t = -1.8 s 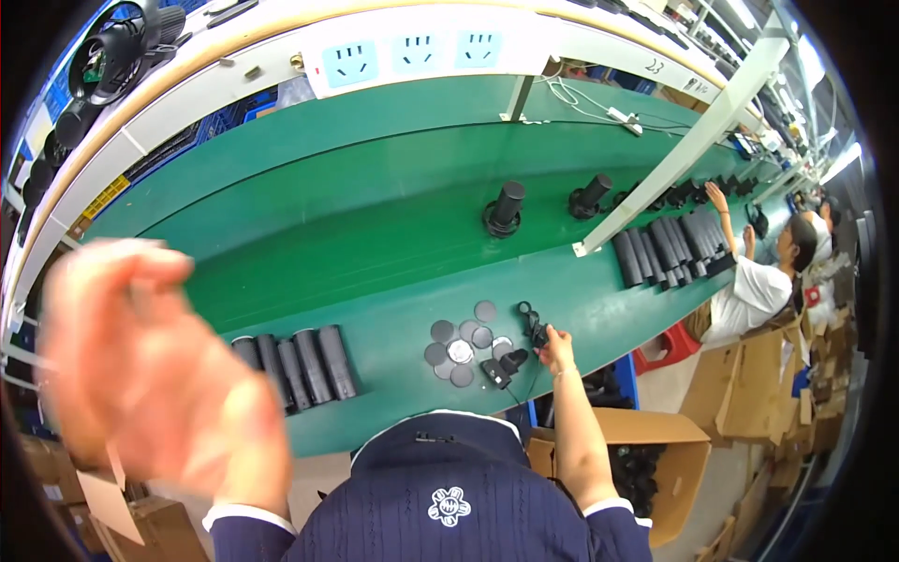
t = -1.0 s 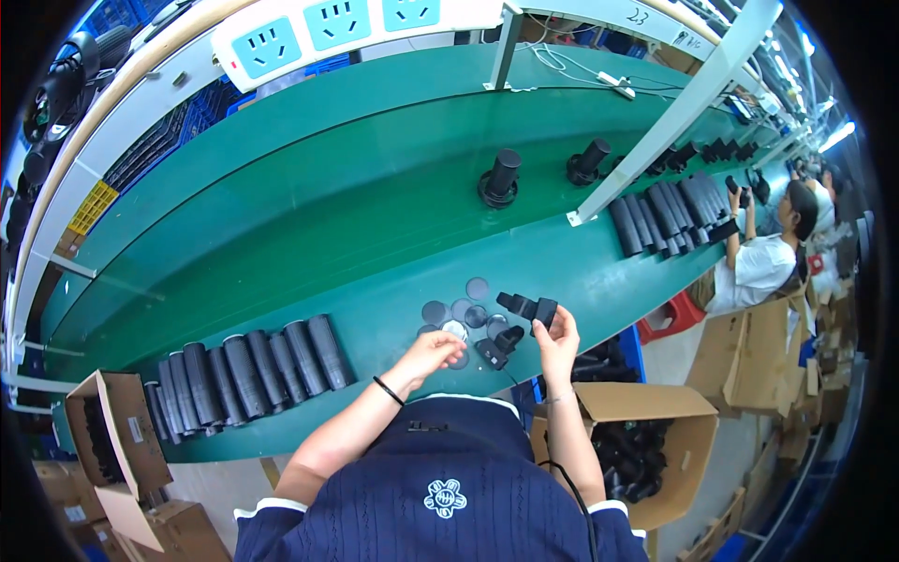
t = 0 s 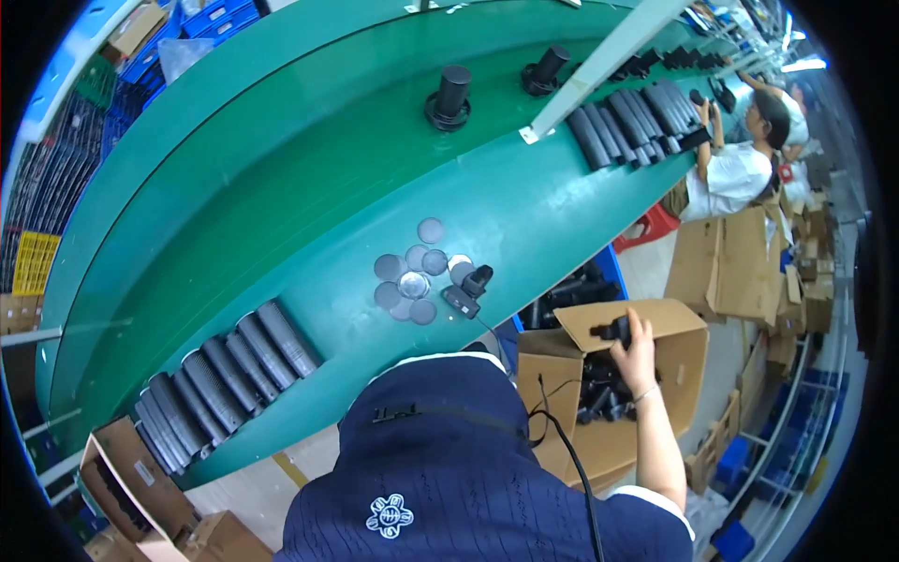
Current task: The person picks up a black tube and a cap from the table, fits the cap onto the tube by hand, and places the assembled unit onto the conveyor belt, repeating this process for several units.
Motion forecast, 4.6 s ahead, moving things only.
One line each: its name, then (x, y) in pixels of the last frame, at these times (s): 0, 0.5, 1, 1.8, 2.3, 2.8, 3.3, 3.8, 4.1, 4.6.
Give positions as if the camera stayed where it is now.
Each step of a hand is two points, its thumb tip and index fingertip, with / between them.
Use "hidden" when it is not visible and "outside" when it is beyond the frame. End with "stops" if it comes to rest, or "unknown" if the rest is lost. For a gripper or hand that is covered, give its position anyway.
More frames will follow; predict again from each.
black wrist camera with strap and cable: (614, 332) (584, 455) (503, 486) (353, 512) outside outside (226, 453) (283, 422) (327, 390) (379, 371)
black wrist camera with strap and cable: (468, 292) (468, 292) (477, 304) (482, 312) (486, 316) (688, 311) (513, 198) (480, 209) (489, 223) (489, 223)
left hand: (336, 476)/(338, 466) (349, 480)/(350, 471) (369, 493)/(369, 487) (350, 516)/(351, 512) (356, 534)/(357, 532) outside (215, 469)/(204, 454) (256, 410)/(262, 405) (314, 367)/(323, 370) (373, 337)/(379, 351)
right hand: (621, 342)/(633, 307) (599, 463)/(588, 452) (590, 457)/(587, 451) (537, 370)/(530, 357) (497, 332)/(492, 330) (702, 309)/(704, 322) (523, 203)/(522, 209) (495, 231)/(510, 208) (650, 334)/(648, 332) (584, 381)/(586, 380)

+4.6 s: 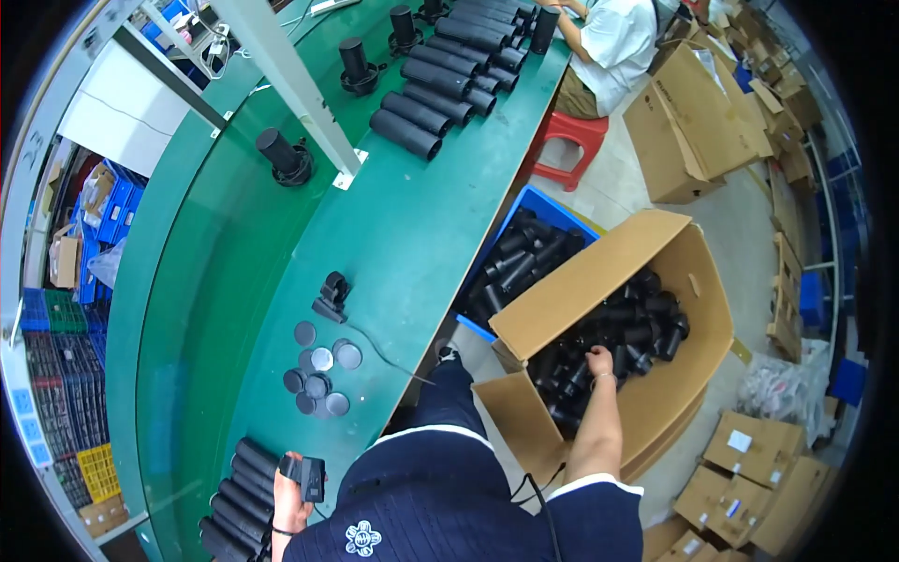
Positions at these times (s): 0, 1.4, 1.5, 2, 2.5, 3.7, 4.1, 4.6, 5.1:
black wrist camera with strap and cable: (305, 476) (310, 463) (302, 470) (283, 502) (284, 493) (284, 494) (289, 487) (273, 492) (262, 503)
black flanged tube unit: hidden (517, 288) (340, 333) (160, 314) (176, 333) (185, 345) stops
black flanged tube unit: hidden (579, 282) (365, 309) (153, 298) (177, 303) (200, 222) (201, 263) stops
left hand: (286, 454)/(299, 461) (290, 451)/(300, 455) (281, 458)/(292, 463) (267, 498)/(273, 493) (273, 486)/(270, 476) (266, 490)/(275, 489) (269, 487)/(275, 478) (273, 495)/(271, 490) (266, 516)/(276, 524)
right hand: (588, 353)/(591, 349) (574, 294)/(587, 272) (457, 303)/(463, 274) (233, 280)/(229, 273) (250, 320)/(244, 316) (269, 233)/(263, 229) (265, 253)/(263, 245) (273, 505)/(266, 487) (270, 515)/(258, 497)

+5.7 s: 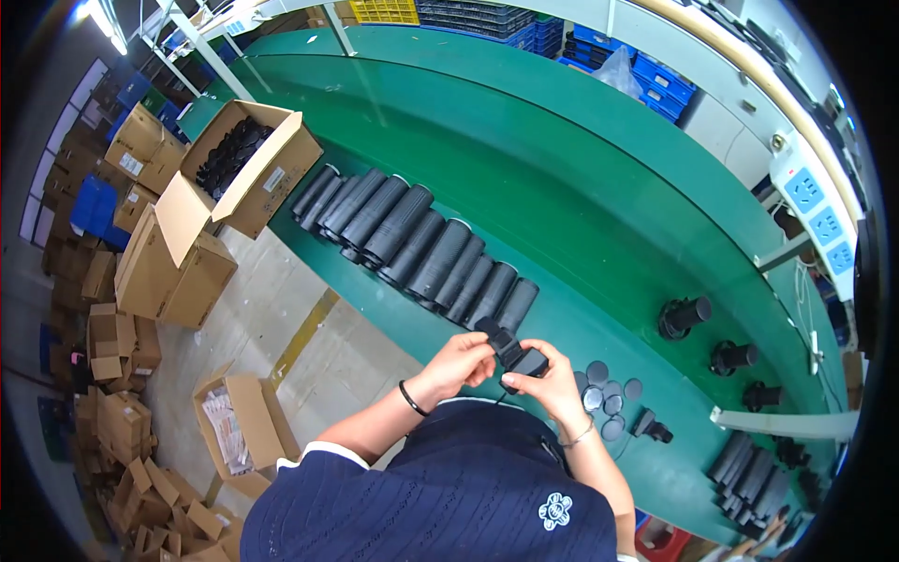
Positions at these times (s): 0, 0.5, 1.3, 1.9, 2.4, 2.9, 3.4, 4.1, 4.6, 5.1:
black wrist camera with strap and cable: (513, 351) (526, 342) (518, 337) (491, 349) (506, 398) (512, 396) (493, 345) (486, 337) (478, 335) (474, 338)
left hand: (496, 347)/(505, 340) (524, 326)/(531, 292) (565, 290)/(564, 244) (593, 249)/(595, 259) (662, 316)/(657, 333) (666, 290)/(663, 302) (549, 199)/(551, 206) (562, 268)/(561, 265) (549, 205)/(550, 214) (531, 209)/(534, 219)
right hand: (505, 376)/(518, 350) (511, 363)/(523, 343) (518, 367)/(515, 337) (509, 373)/(498, 348) (520, 337)/(503, 337) (485, 345)/(477, 344) (529, 340)/(524, 330) (476, 348)/(491, 320) (516, 341)/(513, 323) (489, 351)/(486, 330)

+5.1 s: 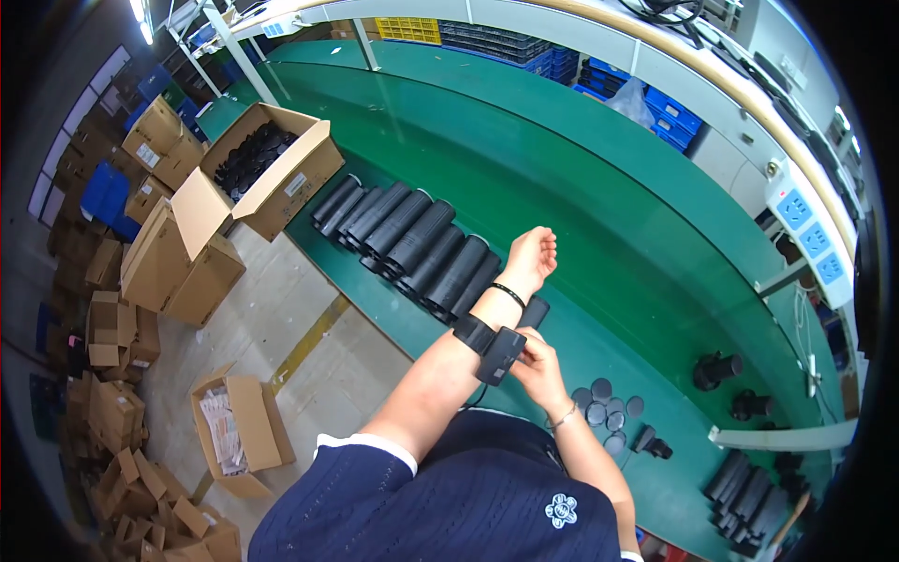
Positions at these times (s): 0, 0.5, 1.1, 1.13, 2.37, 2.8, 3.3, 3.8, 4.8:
black wrist camera with strap and cable: (490, 347) (492, 348) (501, 360) (504, 360) (481, 369) (568, 425) (571, 443) (583, 474) (567, 473)
black wrist camera with strap and cable: (652, 444) (652, 444) (652, 444) (652, 444) (652, 444) (652, 444) (648, 464) (661, 503) (640, 522)
left hand: (547, 229)/(550, 238) (538, 230)/(541, 239) (565, 262)/(559, 268) (567, 264)/(561, 269) (579, 399)/(576, 398) (633, 455)/(661, 421) (641, 471)/(650, 456) (650, 506)/(657, 499) (627, 526)/(637, 513)
right hand: (504, 360)/(502, 339) (497, 369)/(490, 353) (507, 368)/(519, 352) (503, 368)/(518, 349) outside outside (624, 490)/(635, 479) (665, 497)/(678, 486) (674, 478)/(684, 483)

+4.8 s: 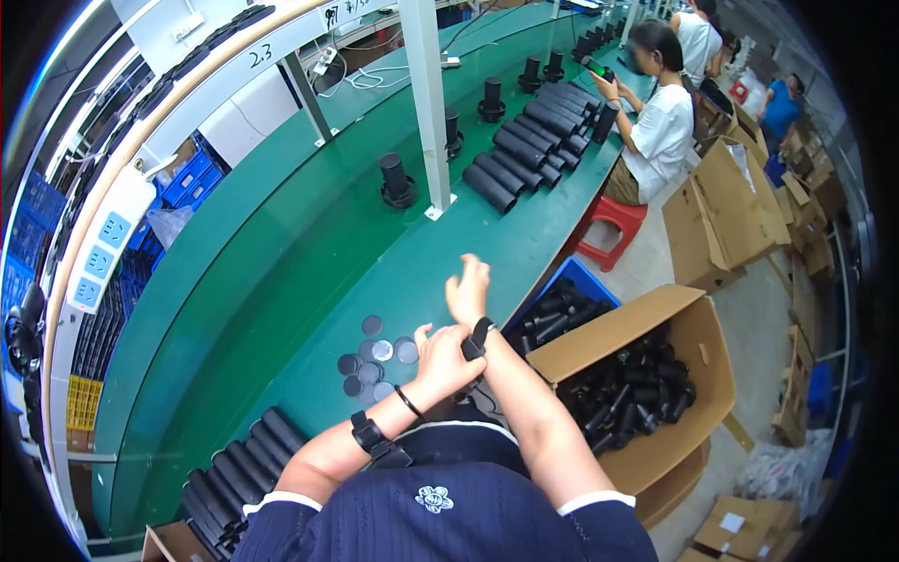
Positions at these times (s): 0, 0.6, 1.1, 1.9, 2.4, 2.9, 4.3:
black wrist camera with strap and cable: (381, 444) (393, 448) (376, 449) (370, 460) (361, 467) (365, 471) (344, 469)
black wrist camera with strap and cable: (476, 341) (490, 370) (485, 354) (493, 382) (481, 385) (482, 397) (495, 393)
left hand: (479, 357)/(465, 345) (504, 374)/(498, 372) (478, 365)/(478, 346) (497, 394)/(492, 365) (487, 403)/(476, 367) (493, 401)/(474, 393) (455, 376)/(445, 366)
right hand: (456, 277)/(467, 262) (454, 348)/(458, 343) (468, 247)/(464, 247) (463, 287)/(457, 286) (476, 275)/(472, 275) (439, 331)/(440, 331) (435, 315)/(438, 315)

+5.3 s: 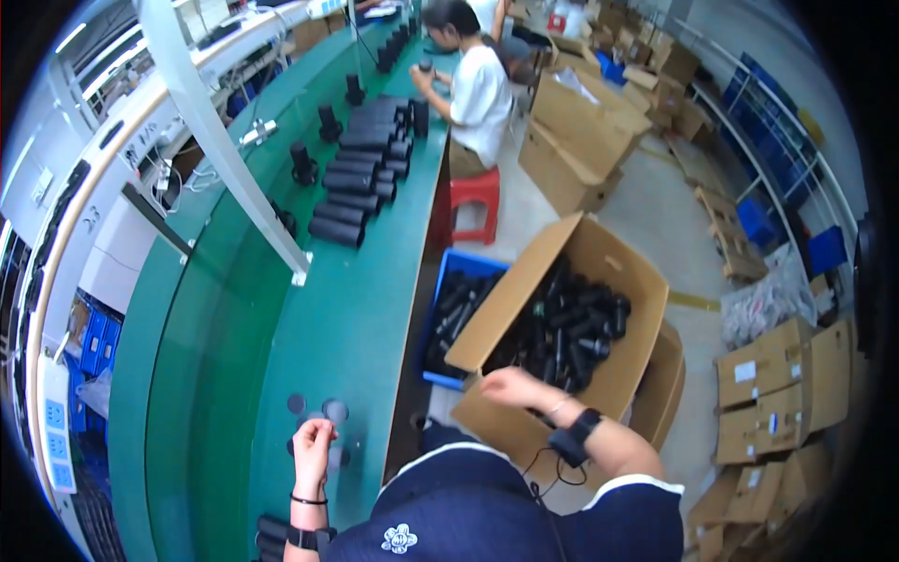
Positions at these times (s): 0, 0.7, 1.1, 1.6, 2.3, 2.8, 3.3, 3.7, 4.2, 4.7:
black wrist camera with strap and cable: (315, 541) (357, 522) (383, 500) (450, 443) (392, 515) (345, 555) (309, 553) (296, 520) (272, 469) (272, 440)
black wrist camera with strap and cable: (573, 438) (600, 438) (554, 427) (636, 415) (553, 414) (543, 404) (520, 381) (350, 332) (322, 316) (386, 333)
black flanged tube unit: hidden (566, 396) (549, 379) (544, 375) (409, 412) (322, 451) (239, 458) (222, 443) (222, 384) (229, 359)
black flanged tube unit: hidden hidden hidden hidden hidden (566, 355) (346, 333) (245, 326) (247, 280) (242, 276)
left hand: (330, 422)/(335, 427) (419, 436)/(425, 440) (430, 422)/(435, 426) (525, 373)/(508, 361) (397, 385)/(370, 385) (292, 438)/(271, 436) (226, 453)/(213, 458) (221, 433)/(203, 443) (229, 376)/(207, 382) (240, 349)/(207, 352)
right hand: (488, 396)/(485, 394) (575, 397)/(576, 396) (548, 389)/(546, 387) (568, 383)/(564, 373) (519, 410)/(517, 397) (566, 367)/(571, 359) (402, 324)/(394, 314) (275, 334)/(269, 329) (271, 301)/(271, 300) (308, 331)/(311, 329)

